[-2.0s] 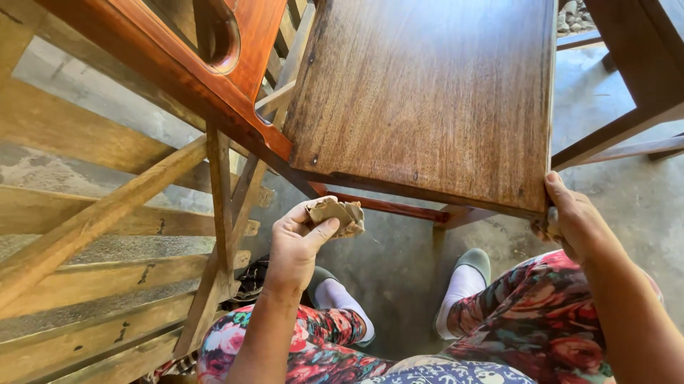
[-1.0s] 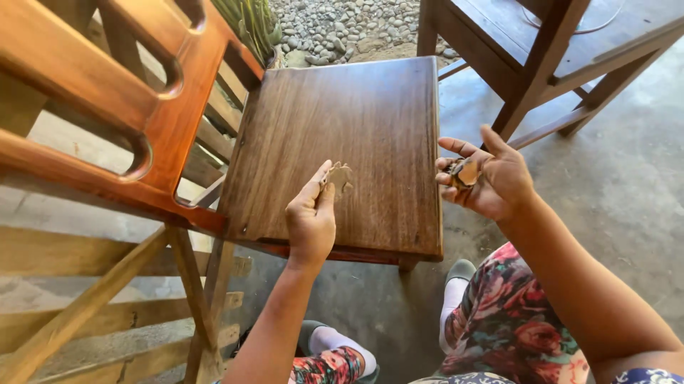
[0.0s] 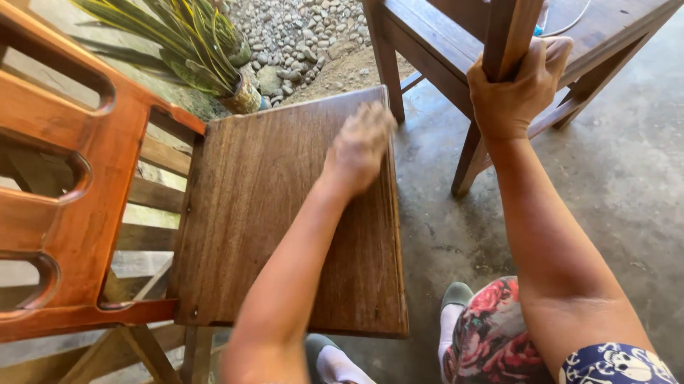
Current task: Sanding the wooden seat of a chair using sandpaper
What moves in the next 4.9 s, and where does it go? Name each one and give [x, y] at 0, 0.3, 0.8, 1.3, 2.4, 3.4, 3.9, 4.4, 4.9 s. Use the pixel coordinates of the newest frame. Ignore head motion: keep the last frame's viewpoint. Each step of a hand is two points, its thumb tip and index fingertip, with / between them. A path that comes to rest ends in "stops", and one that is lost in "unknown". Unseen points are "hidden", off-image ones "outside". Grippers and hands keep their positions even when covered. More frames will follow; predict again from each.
wooden chair with reddish slatted back: [286, 213] [286, 213] [305, 218] [307, 214] [257, 240] [265, 249] [262, 251] [257, 247] [251, 246]
folded tan sandpaper piece: [374, 112] [370, 269] [269, 314] [251, 286] [177, 241] hidden hidden hidden hidden
left hand: [384, 135]/[388, 113] [370, 302]/[381, 278] [281, 335]/[288, 317] [265, 302]/[265, 288] [179, 255]/[185, 246] [217, 157]/[204, 148] [206, 160]/[195, 153] [222, 167]/[212, 163] [235, 151]/[221, 138]
right hand: [490, 56]/[518, 48] [460, 57]/[533, 35] [349, 93]/[368, 94] [368, 86]/[396, 102] [408, 210]/[410, 225] [391, 260]/[394, 255] [385, 256]/[386, 250] [372, 255]/[377, 245] [376, 250]/[381, 242]

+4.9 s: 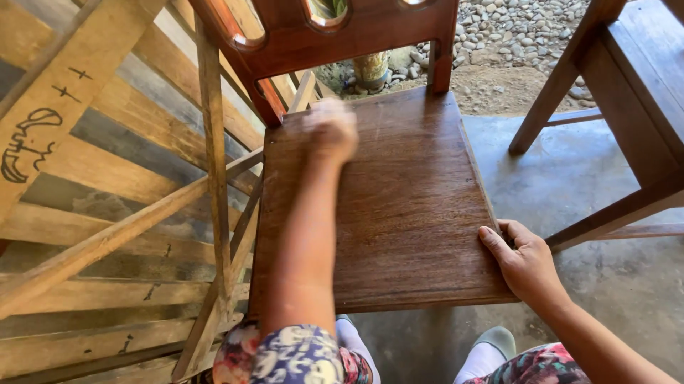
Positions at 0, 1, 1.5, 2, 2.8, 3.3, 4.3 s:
wooden chair with reddish slatted back: [374, 197] [388, 202] [375, 201] [366, 201] [382, 201] [385, 198] [373, 197]
folded tan sandpaper piece: hidden hidden [420, 102] [425, 114] [272, 143] [322, 129] [430, 100]
left hand: [354, 120]/[341, 107] [395, 109]/[385, 122] [433, 120]/[421, 110] [425, 124]/[419, 121] [280, 152]/[275, 139] [365, 123]/[354, 128] [449, 123]/[439, 107]
right hand: [479, 233]/[480, 229] [496, 234]/[495, 231] [487, 234]/[485, 230] [477, 228]/[477, 226] [484, 231]/[484, 230] [489, 231]/[492, 222] [480, 225]/[483, 212]

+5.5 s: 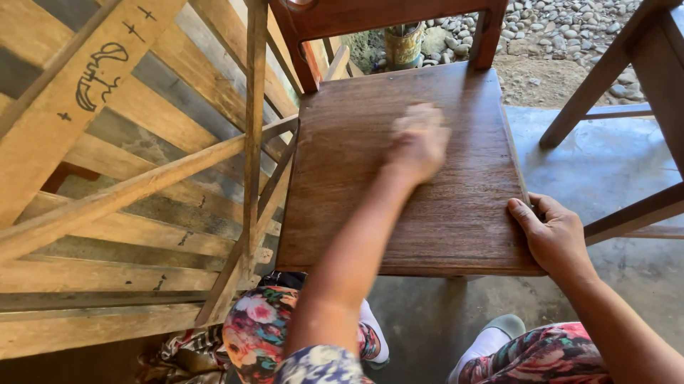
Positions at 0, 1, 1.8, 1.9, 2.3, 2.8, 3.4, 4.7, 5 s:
wooden chair with reddish slatted back: [401, 169] [403, 156] [393, 162] [397, 162] [398, 160] [391, 161] [392, 156] [399, 153] [408, 150]
folded tan sandpaper piece: [423, 109] [409, 112] [479, 127] [388, 136] [474, 138] [406, 153] [402, 155] [487, 198] [316, 201]
crumpled brown sandpaper wad: hidden hidden hidden hidden hidden [521, 211] [525, 219] [535, 219] [543, 218]
left hand: [442, 125]/[430, 109] [435, 142]/[423, 134] [492, 161]/[480, 133] [410, 162]/[402, 142] [491, 172]/[472, 139] [433, 187]/[418, 171] [432, 192]/[419, 162] [502, 247]/[489, 211] [351, 237]/[340, 206]
right hand: [516, 205]/[517, 198] [510, 198]/[515, 191] [516, 190]/[507, 184] [519, 193]/[508, 187] [529, 187]/[513, 183] [532, 180]/[507, 184] [558, 180]/[508, 181] [571, 187]/[520, 185] [576, 187]/[527, 185]

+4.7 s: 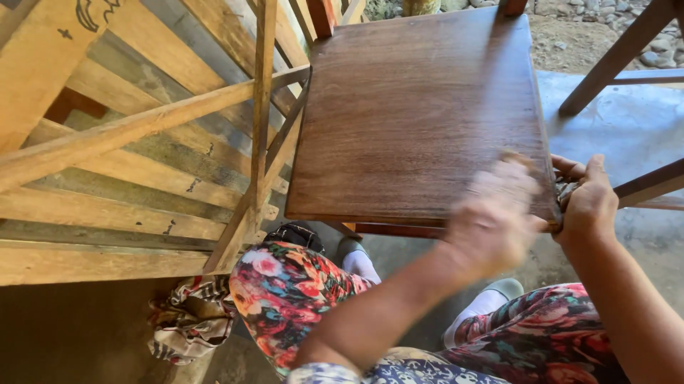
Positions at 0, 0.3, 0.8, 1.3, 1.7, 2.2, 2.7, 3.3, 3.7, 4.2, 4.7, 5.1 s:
wooden chair with reddish slatted back: [422, 119] [432, 116] [428, 121] [410, 116] [411, 118] [420, 115] [429, 116] [449, 119] [441, 118] [430, 122] [428, 125] [449, 123]
folded tan sandpaper piece: [515, 162] [334, 159] [498, 198] [564, 192] [468, 192] [405, 197] [384, 185] [320, 185] [398, 166] [474, 150] [482, 98] [330, 77]
left hand: [527, 214]/[516, 177] [368, 198]/[359, 165] [496, 231]/[511, 213] [567, 223]/[589, 217] [482, 222]/[493, 214] [415, 229]/[431, 215] [401, 217]/[410, 197] [337, 193]/[325, 169] [433, 206]/[423, 169] [493, 180]/[476, 142] [516, 120]/[479, 96] [376, 77]/[351, 66]
right hand: [608, 159]/[550, 157] [612, 160]/[558, 157] [599, 158]/[558, 164] [553, 151]/[535, 158] [546, 152]/[531, 172] [563, 145]/[535, 152] [566, 150]/[548, 167] [576, 160]/[572, 165] [566, 160]/[563, 160] [557, 156]/[553, 155] [555, 163]/[551, 161] [568, 166]/[565, 161]

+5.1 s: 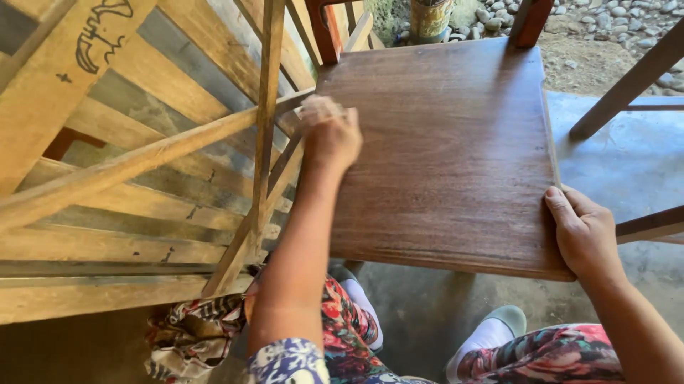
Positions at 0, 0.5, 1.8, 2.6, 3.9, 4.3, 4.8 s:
wooden chair with reddish slatted back: [433, 151] [429, 156] [414, 159] [411, 161] [437, 166] [439, 162] [443, 143]
folded tan sandpaper piece: [310, 109] [328, 77] hidden [507, 70] [347, 99] [341, 108] [338, 88]
left hand: [357, 108]/[331, 97] [358, 76]/[346, 79] [422, 58]/[408, 46] [517, 99]/[510, 72] [366, 102]/[345, 88] [356, 108]/[327, 96] [352, 93]/[326, 81]
right hand: [553, 195]/[549, 189] [543, 200]/[545, 189] [540, 202]/[534, 194] [544, 188]/[527, 189] [551, 195]/[547, 193] [562, 197]/[557, 195] [565, 185]/[567, 182]

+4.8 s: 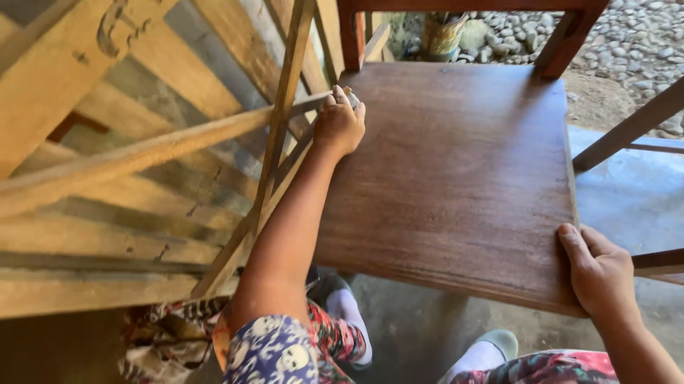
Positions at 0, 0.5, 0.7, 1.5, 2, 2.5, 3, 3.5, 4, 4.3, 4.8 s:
wooden chair with reddish slatted back: [449, 171] [455, 146] [453, 160] [492, 178] [434, 198] stops
folded tan sandpaper piece: [346, 99] [328, 131] [331, 181] [350, 195] [320, 260] [340, 270] [341, 276] [340, 276] [349, 278] [348, 275] [394, 277]
dark gray sandpaper sheet: hidden hidden hidden [227, 360] [227, 360] [227, 360] [252, 354] [234, 354] [291, 257] [287, 244] [287, 244]
left hand: [360, 107]/[335, 90] [344, 139]/[317, 127] [344, 189]/[316, 166] [354, 204]/[343, 177] [251, 277]/[279, 239] [275, 339]/[238, 339] [254, 378]/[238, 381] [213, 367]/[212, 361] [278, 251]/[273, 238] [311, 304]/[309, 271] [288, 270]/[280, 257]
right hand: [567, 233]/[568, 229] [569, 204]/[569, 206] [571, 214]/[578, 212] [611, 241]/[607, 248] [325, 290]/[314, 256] [345, 275]/[332, 261] [348, 281]/[329, 266] [350, 282]/[328, 267] [354, 284]/[340, 268] [353, 276]/[340, 266] [422, 279]/[393, 275]

